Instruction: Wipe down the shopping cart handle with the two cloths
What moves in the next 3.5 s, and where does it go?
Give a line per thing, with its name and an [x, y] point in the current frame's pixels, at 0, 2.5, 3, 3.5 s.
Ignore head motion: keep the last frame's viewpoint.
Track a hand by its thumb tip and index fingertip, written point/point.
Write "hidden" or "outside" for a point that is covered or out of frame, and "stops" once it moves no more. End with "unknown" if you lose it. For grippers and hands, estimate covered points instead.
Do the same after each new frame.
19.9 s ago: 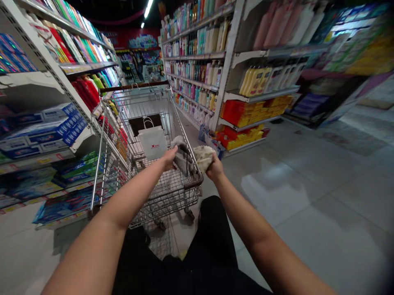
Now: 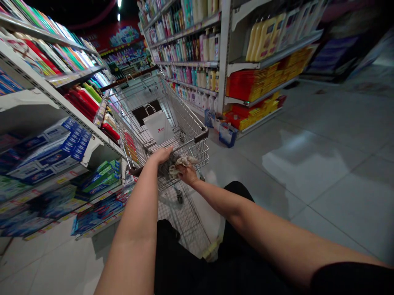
cream-white cloth: [183, 164] [186, 165] [179, 163] [180, 178]
right hand: [179, 174]/[176, 167] [190, 169]/[186, 166] [185, 166]/[180, 166] [185, 183]/[181, 183]

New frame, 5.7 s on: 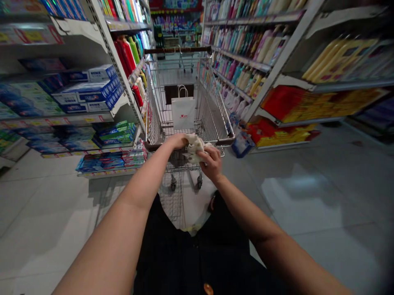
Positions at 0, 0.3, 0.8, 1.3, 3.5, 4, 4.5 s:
cream-white cloth: [194, 148] [193, 167] [195, 148] [194, 161] [200, 170] [189, 159] [199, 166]
right hand: [201, 159]/[196, 154] [193, 173]/[190, 172] [200, 156]/[193, 154] [190, 169]/[187, 169] [197, 173]/[193, 172] [191, 163]/[187, 164] [197, 169]/[194, 169]

